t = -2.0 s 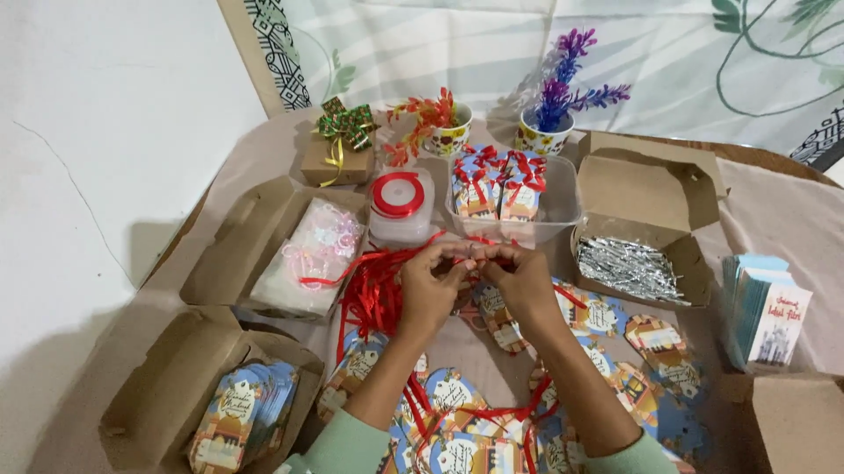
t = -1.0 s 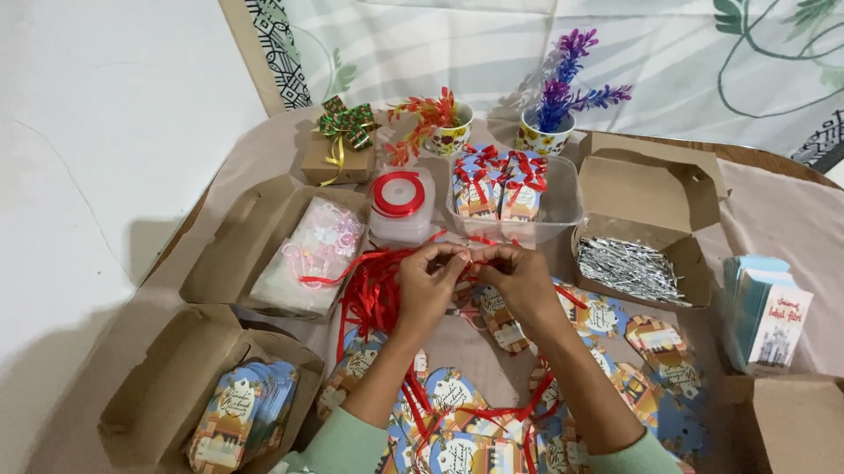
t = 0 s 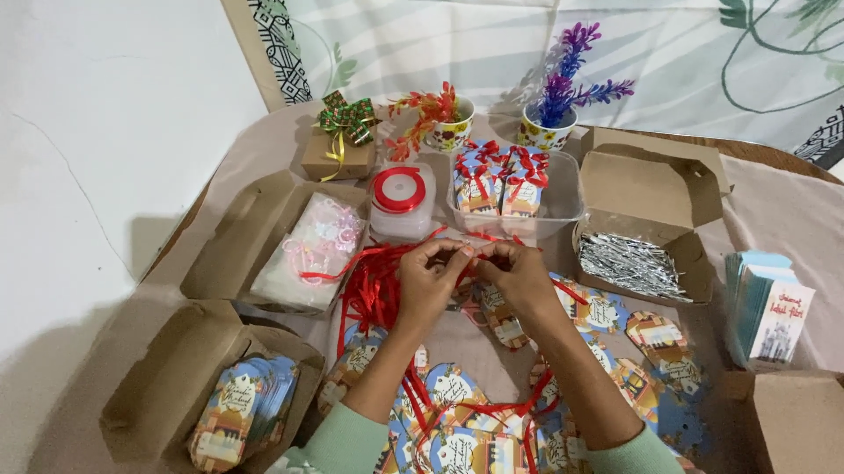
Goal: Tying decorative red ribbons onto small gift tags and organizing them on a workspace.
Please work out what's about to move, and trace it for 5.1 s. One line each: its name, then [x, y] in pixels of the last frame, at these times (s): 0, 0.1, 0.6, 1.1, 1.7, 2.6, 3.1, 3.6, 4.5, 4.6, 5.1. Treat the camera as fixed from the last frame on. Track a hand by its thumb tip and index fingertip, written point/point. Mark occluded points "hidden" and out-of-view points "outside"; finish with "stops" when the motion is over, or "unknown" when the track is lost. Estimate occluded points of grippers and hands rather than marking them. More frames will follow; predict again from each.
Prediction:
blue and orange printed gift tag: [501, 316] [501, 316] [501, 316] [501, 316] [501, 316] [501, 316] [504, 316] [497, 307] [472, 260] stops
red ribbon bow with silver twist tie: [473, 262] [472, 262] [455, 267] [463, 267] [468, 265] [461, 269] [491, 249] [492, 252] [474, 268] stops
left hand: [474, 250]/[471, 250] [474, 252]/[472, 252] [459, 245]/[461, 246] [472, 249]/[466, 253] [476, 253]/[471, 254] [460, 245]/[463, 247] [489, 302]/[474, 277] [481, 286]/[480, 270] [462, 249]/[465, 237] [463, 249]/[467, 237] [466, 249]/[471, 241]
right hand: [471, 266]/[466, 261] [472, 269]/[467, 265] [463, 271]/[456, 267] [466, 268]/[463, 264] [469, 264]/[465, 265] [468, 268]/[462, 270] [503, 249]/[498, 248] [496, 248]/[495, 249] [477, 263]/[474, 268] stops

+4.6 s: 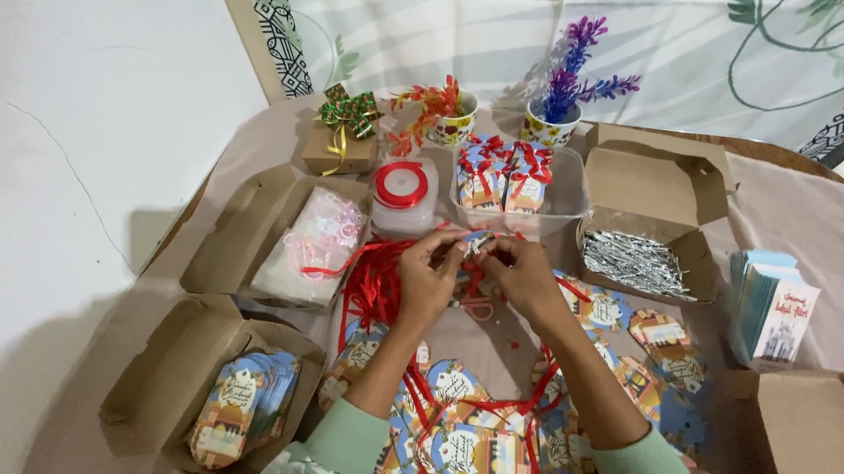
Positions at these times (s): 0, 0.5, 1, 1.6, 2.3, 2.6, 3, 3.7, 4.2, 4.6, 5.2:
blue and orange printed gift tag: [476, 257] [474, 261] [476, 265] [482, 267] [484, 277] [484, 276] [486, 277] [487, 278] [487, 281] stops
red ribbon bow with silver twist tie: [476, 265] [474, 261] [474, 256] [475, 249] [482, 247] [483, 246] [477, 248] [476, 247] [478, 250] stops
left hand: [468, 245]/[472, 232] [470, 245]/[476, 236] [466, 244]/[473, 234] [464, 245]/[470, 236] [477, 255]/[478, 240] [477, 250]/[474, 236] [469, 245]/[471, 238] [480, 256]/[469, 232] stops
right hand: [482, 259]/[480, 263] [481, 257]/[478, 257] [475, 258]/[475, 246] [474, 254]/[480, 242] [476, 255]/[478, 235] [479, 254]/[475, 228] [481, 253]/[477, 233] [477, 255]/[473, 235] [481, 257]/[474, 241] [484, 261]/[476, 246] [486, 259]/[481, 251]

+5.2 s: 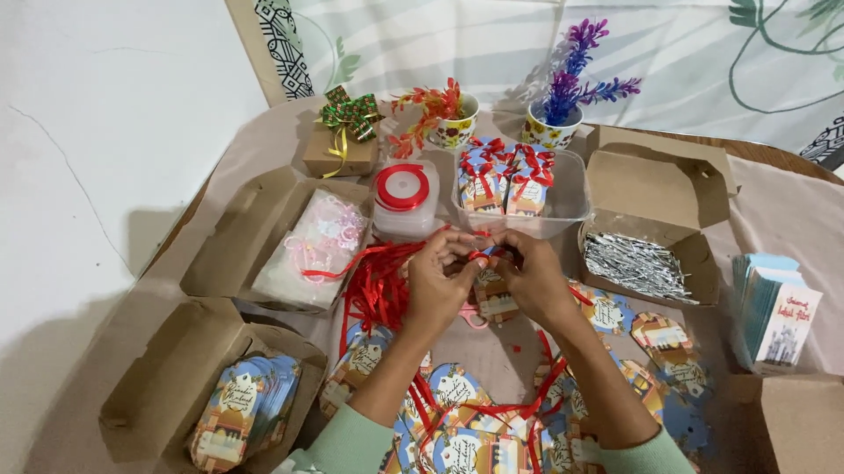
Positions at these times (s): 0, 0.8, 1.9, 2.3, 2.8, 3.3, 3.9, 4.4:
blue and orange printed gift tag: [493, 287] [492, 288] [482, 265] [479, 262] [467, 259] [466, 260] [486, 278] [485, 277]
red ribbon bow with silver twist tie: [483, 257] [482, 255] [479, 239] [474, 234] [461, 235] [460, 238] [477, 253] [477, 252]
left hand: [485, 260]/[473, 238] [486, 262]/[473, 245] [476, 255]/[465, 239] [473, 253]/[463, 236] [463, 247]/[455, 235] [474, 246]/[456, 234] [492, 266]/[477, 243] [489, 269]/[477, 241]
right hand: [489, 262]/[485, 254] [498, 262]/[493, 256] [492, 251]/[489, 230] [499, 242]/[502, 241] [481, 256]/[483, 253] [478, 262]/[480, 255] [489, 260]/[485, 247] [488, 259]/[485, 251]

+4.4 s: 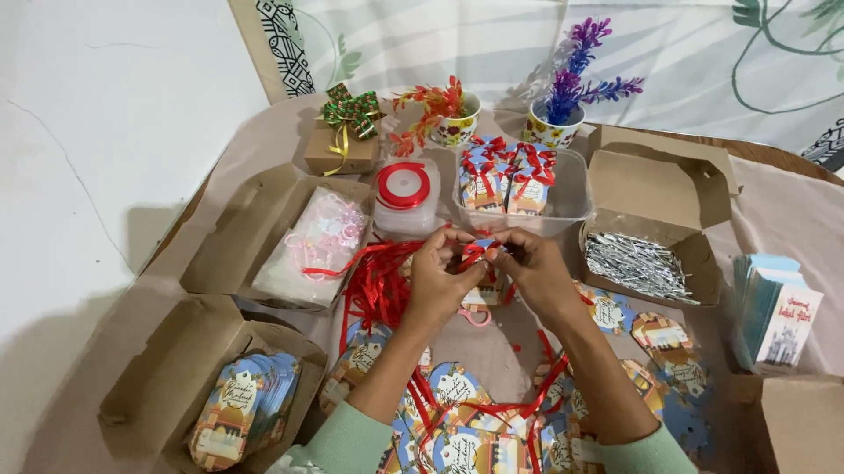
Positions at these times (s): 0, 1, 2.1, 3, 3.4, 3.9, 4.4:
blue and orange printed gift tag: [484, 275] [484, 273] [490, 270] [461, 254] [544, 188] [563, 166] [559, 166]
red ribbon bow with silver twist tie: [476, 250] [474, 248] [491, 240] [457, 228] [558, 157] [567, 137] [559, 138]
left hand: [488, 267]/[476, 239] [490, 267]/[483, 259] [494, 269]/[486, 280] [482, 249]/[472, 249] [465, 243]/[463, 236] [460, 253]/[462, 245] [459, 252]/[462, 246]
right hand: [487, 257]/[483, 250] [488, 250]/[486, 247] [494, 247]/[490, 249] [490, 254]/[491, 253] [577, 206]/[578, 206] [593, 179]/[598, 180] [583, 183]/[590, 186]

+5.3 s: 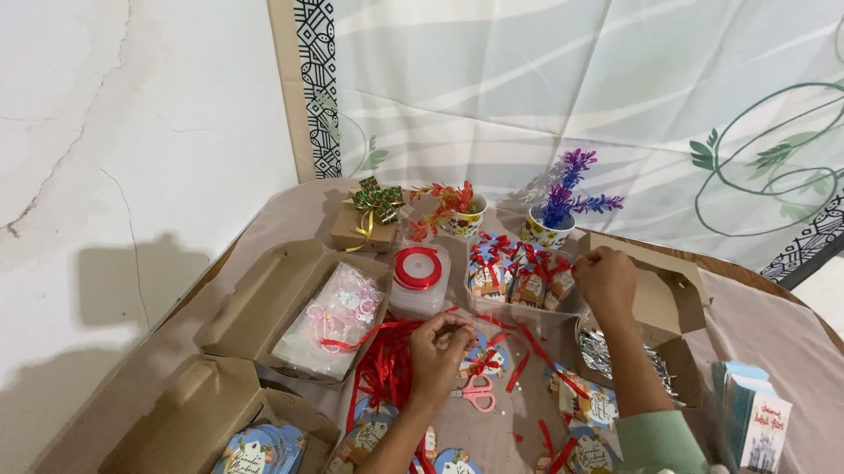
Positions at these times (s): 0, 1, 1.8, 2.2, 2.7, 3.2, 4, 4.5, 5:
blue and orange printed gift tag: [561, 283] [563, 271] [579, 294] [579, 294] hidden hidden hidden hidden hidden
red ribbon bow with silver twist tie: [563, 265] [567, 252] [589, 292] [589, 292] [589, 292] hidden hidden hidden hidden
right hand: [582, 263]/[587, 267] [583, 262]/[589, 259] [535, 319]/[537, 314] [519, 327]/[523, 316] [538, 317]/[552, 292] [537, 287]/[531, 297] [553, 284]/[581, 256] [573, 262]/[579, 257] [570, 252]/[566, 224]

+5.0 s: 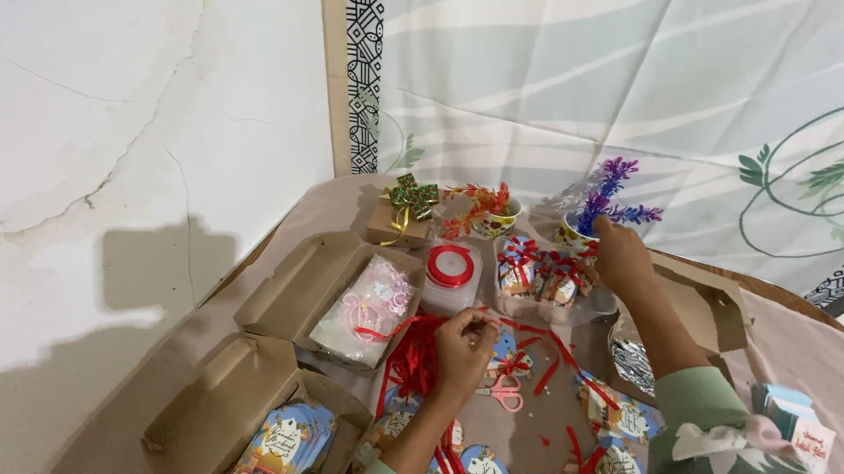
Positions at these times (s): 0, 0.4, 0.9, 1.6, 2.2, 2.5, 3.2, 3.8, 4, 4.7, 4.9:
stack of gift tags with red bows: [561, 282] [561, 282] [556, 276] [559, 271] hidden hidden hidden [522, 274] [521, 272] hidden hidden
right hand: [603, 260]/[600, 232] [592, 252]/[598, 228] [557, 300]/[559, 301] [555, 298]/[553, 299] [521, 287]/[506, 251] [532, 265]/[525, 256] [524, 288]/[527, 247] [534, 271]/[533, 251] [533, 276]/[526, 250] [521, 280]/[519, 250] [515, 274]/[520, 250]

